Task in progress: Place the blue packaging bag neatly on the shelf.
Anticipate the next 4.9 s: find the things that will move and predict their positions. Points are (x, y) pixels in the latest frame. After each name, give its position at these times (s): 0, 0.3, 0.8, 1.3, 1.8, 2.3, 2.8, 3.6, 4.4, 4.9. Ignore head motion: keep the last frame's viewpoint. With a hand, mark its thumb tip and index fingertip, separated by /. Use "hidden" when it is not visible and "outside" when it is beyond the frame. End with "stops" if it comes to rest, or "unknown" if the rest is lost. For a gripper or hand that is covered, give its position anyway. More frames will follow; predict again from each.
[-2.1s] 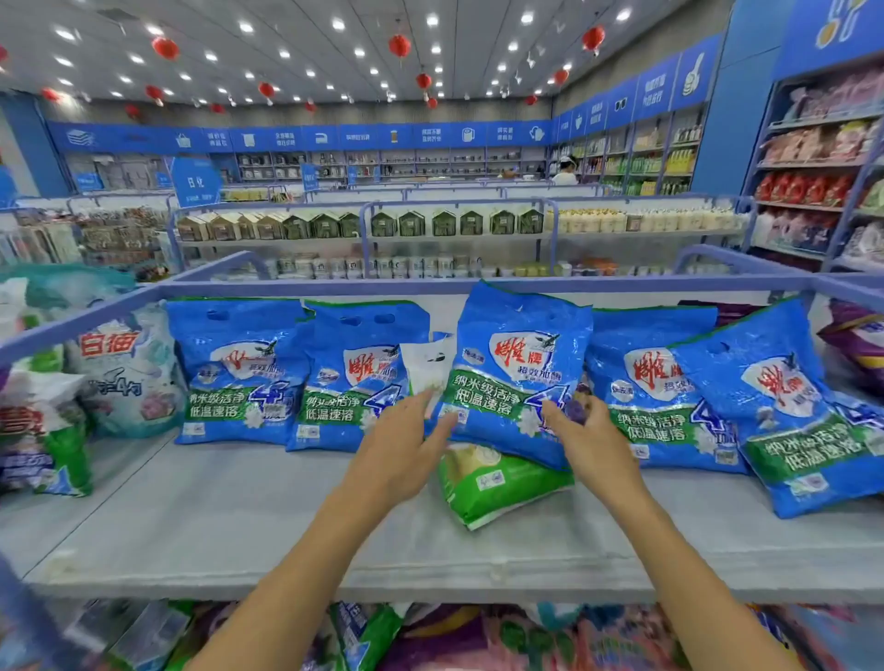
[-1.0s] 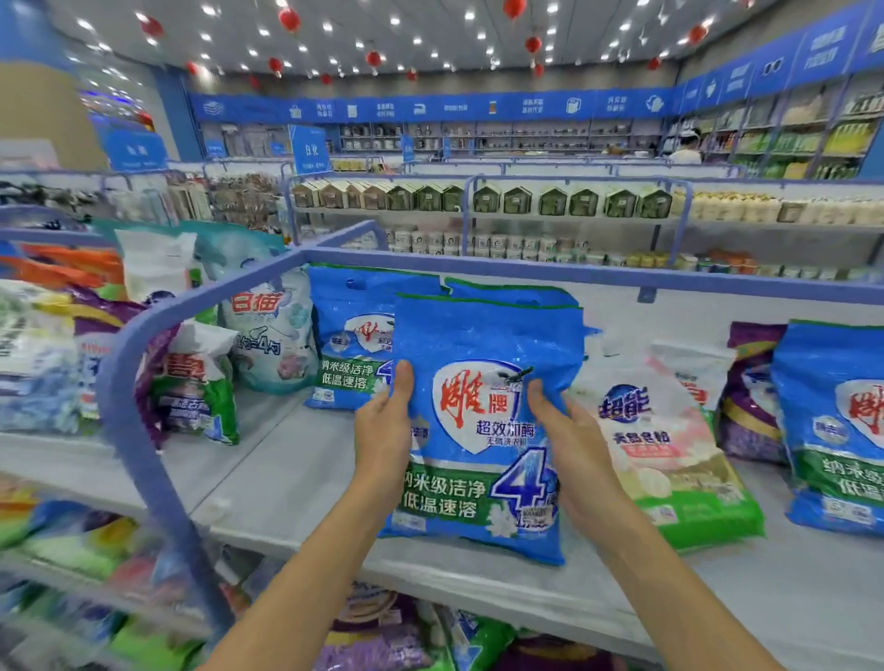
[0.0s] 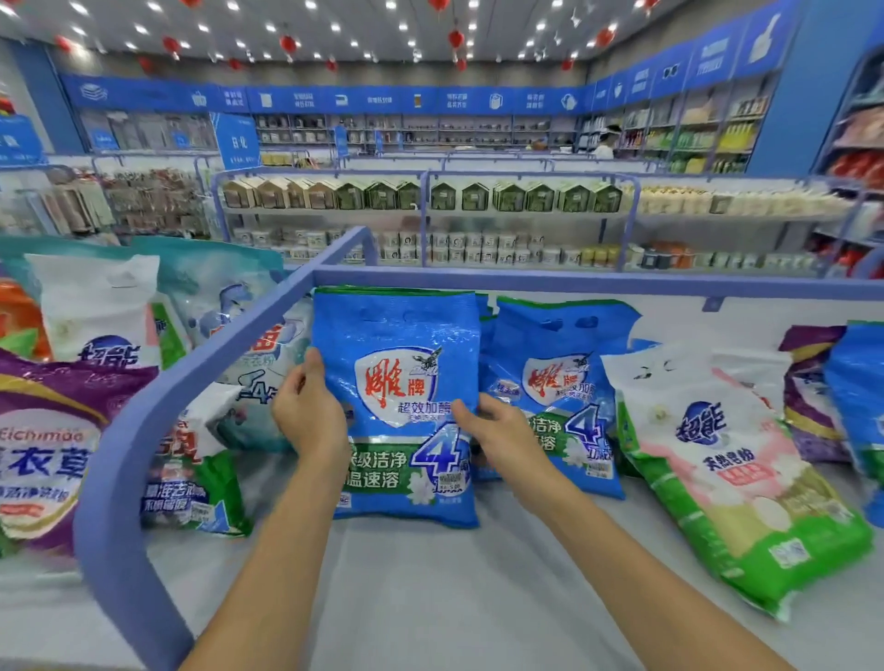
blue detergent bag: (401, 405) (391, 402) (376, 399) stops
blue detergent bag: (859, 408) (859, 408) (859, 408) (859, 408) (859, 408) (859, 408) (859, 408) (873, 418) outside (834, 427)
left hand: (312, 353)/(329, 379) (331, 355)/(311, 350) (543, 329)/(521, 297) (552, 273)/(549, 276) (554, 282)/(555, 285) (577, 315)/(566, 300) (744, 463)/(711, 440) outside/(878, 448) outside outside
right hand: (450, 404)/(444, 412) (494, 407)/(492, 417) (568, 436)/(593, 442) (596, 457)/(605, 416) (607, 391)/(593, 397) (635, 434)/(637, 406) outside outside outside outside

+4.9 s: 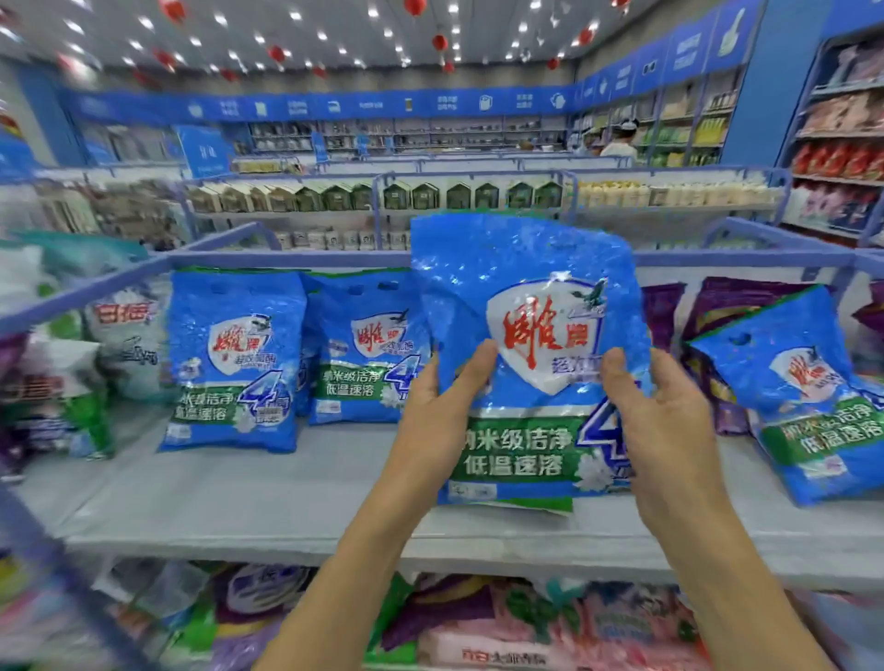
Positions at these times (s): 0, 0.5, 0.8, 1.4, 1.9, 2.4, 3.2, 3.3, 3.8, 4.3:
blue detergent bag: (532, 360) (374, 365) (384, 369) (380, 369) (355, 362) stops
blue detergent bag: (808, 394) (808, 394) (808, 394) (808, 394) (808, 394) (808, 394) (783, 396) (781, 397) (746, 369) (450, 429)
left hand: (494, 346)/(485, 332) (298, 325)/(299, 333) (306, 302)/(308, 326) (344, 444)/(315, 390) (365, 453)/(322, 404) (621, 465)/(589, 428) (834, 411)/(743, 392) (836, 413)/(742, 395) (767, 374)/(733, 383) (347, 388)/(383, 443)
right hand: (610, 349)/(600, 344) (394, 355)/(411, 346) (406, 309)/(412, 324) (375, 437)/(407, 389) (418, 423)/(432, 385) (740, 457)/(756, 433) (847, 399)/outside (853, 399)/(876, 385) (839, 390)/(823, 381) (488, 392)/(470, 396)

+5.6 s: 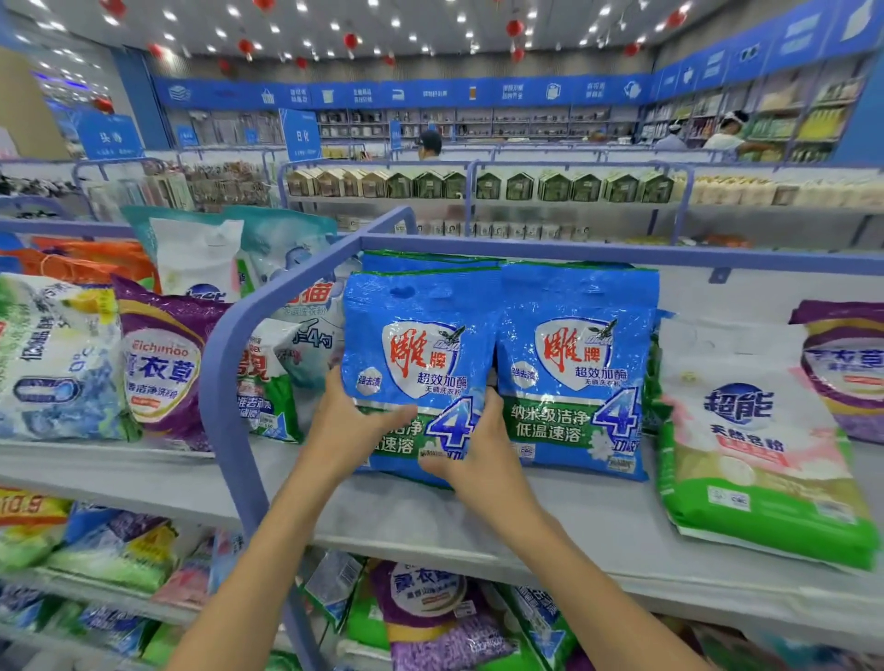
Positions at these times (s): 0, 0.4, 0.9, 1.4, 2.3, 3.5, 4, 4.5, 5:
left hand: (415, 410)/(365, 362) (420, 445)/(373, 373) (425, 458)/(379, 389) (429, 479)/(378, 427) outside outside outside outside outside
right hand: (415, 467)/(466, 394) (423, 452)/(465, 404) (443, 449)/(466, 422) (505, 476)/(514, 432) unknown

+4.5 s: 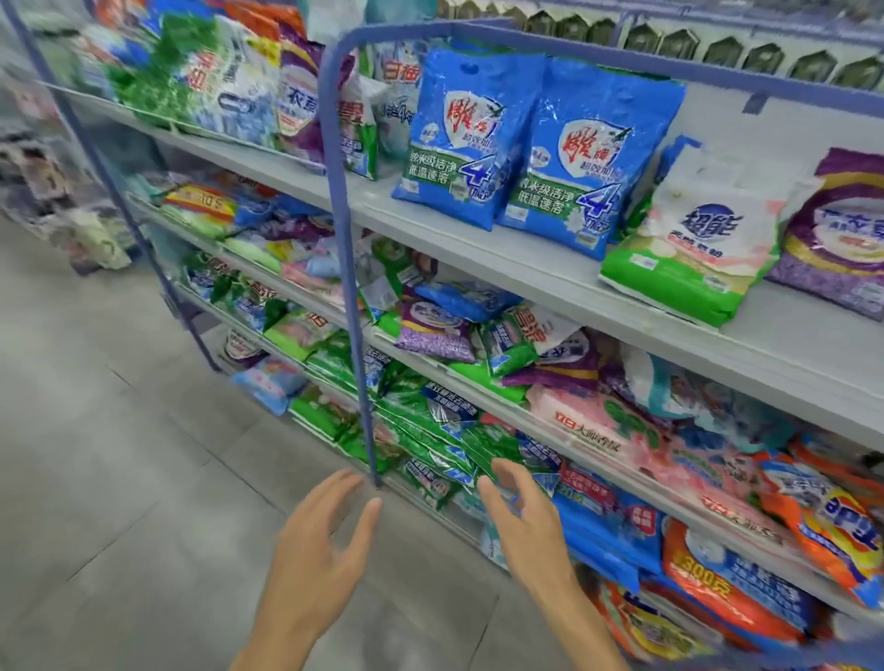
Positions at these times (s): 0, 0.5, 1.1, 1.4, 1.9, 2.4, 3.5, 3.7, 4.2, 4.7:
blue detergent bag: (467, 297) (467, 297) (467, 297) (468, 298) (430, 297) (382, 297) (568, 161) (563, 160) (561, 158) (570, 160)
left hand: (381, 505)/(373, 477) (388, 328)/(383, 323) (435, 292)/(424, 279) (440, 279)/(439, 279) (416, 285)/(412, 294) (338, 299)/(363, 301) (528, 131)/(523, 136) (533, 105)/(522, 125) (524, 207)/(515, 175) (522, 229)/(515, 198)
right hand: (481, 478)/(489, 455) (448, 326)/(461, 321) (473, 289)/(494, 313) (467, 296)/(471, 305) (439, 302)/(450, 293) (395, 295)/(425, 303) (614, 118)/(620, 133) (629, 93)/(632, 116) (546, 232)/(596, 196) (548, 242)/(578, 196)

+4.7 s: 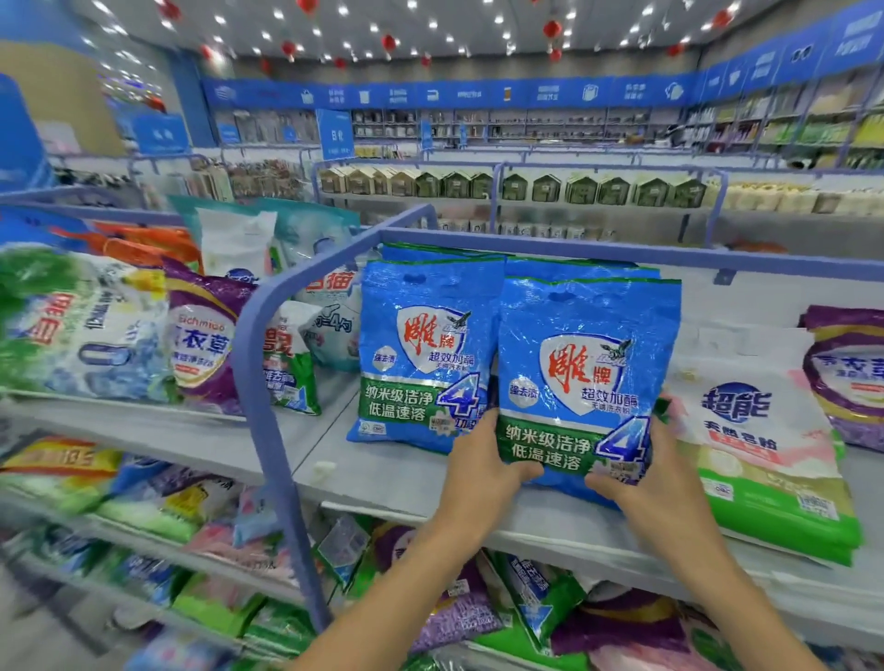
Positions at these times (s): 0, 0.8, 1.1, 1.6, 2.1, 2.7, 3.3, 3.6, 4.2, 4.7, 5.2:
blue detergent bag: (583, 385) (554, 386) stops
blue detergent bag: (138, 473) (138, 473) (138, 473) (138, 473) (138, 473) (153, 445) (151, 459) (136, 498) (77, 544) (95, 597) (236, 639)
left hand: (543, 470)/(516, 424) (187, 654)/(167, 594) outside outside outside (100, 463)/(103, 447) (89, 445)/(86, 444) (82, 513)/(111, 512) (15, 524)/(53, 521) (9, 566)/(60, 562) (174, 576)/(193, 582)
right hand: (583, 483)/(606, 423) (326, 631)/(349, 551) (138, 665)/(202, 575) outside/(117, 618) (72, 541)/(135, 508) (128, 440)/(183, 439) (139, 471)/(179, 445) (115, 522)/(125, 503) (48, 558)/(95, 541) (77, 594)/(161, 570) (216, 656)/(270, 606)

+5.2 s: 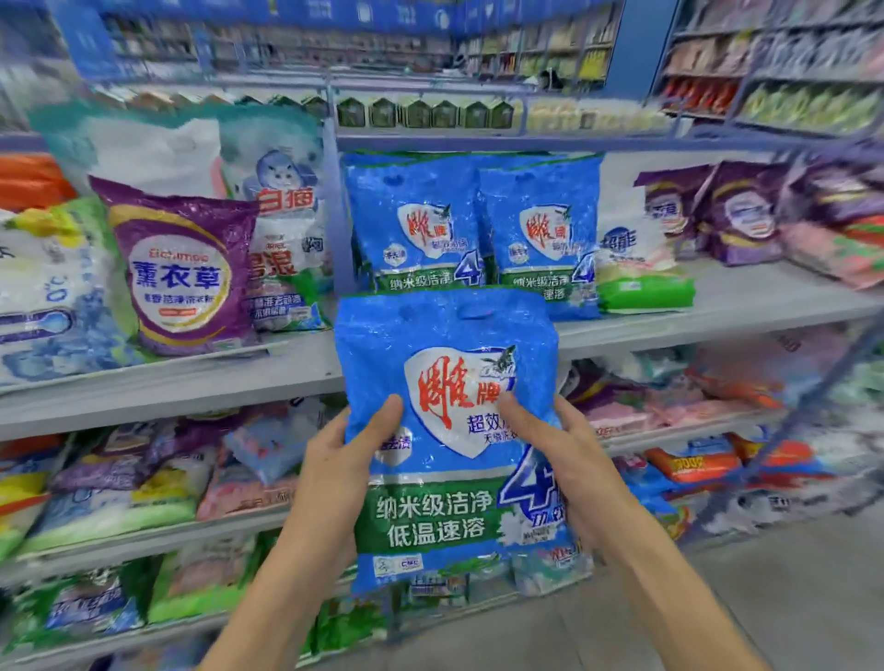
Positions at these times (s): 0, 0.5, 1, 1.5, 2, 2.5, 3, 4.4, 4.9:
blue detergent bag: (453, 436) (482, 241) (445, 252) (438, 259) (432, 253) (430, 255) (428, 250) (430, 257) (430, 257)
left hand: (403, 405)/(414, 407) (429, 217)/(436, 205) (394, 214)/(405, 217) (387, 214)/(387, 215) (437, 320)/(398, 284) (436, 317)/(400, 291) (431, 318)/(401, 293) (356, 642)/(297, 604) outside
right hand: (499, 406)/(493, 386) (513, 218)/(513, 218) (475, 208)/(480, 225) (478, 189)/(470, 213) (456, 333)/(469, 288) (457, 333)/(463, 289) (455, 332)/(469, 302) (472, 559)/(473, 506) outside/(188, 580)

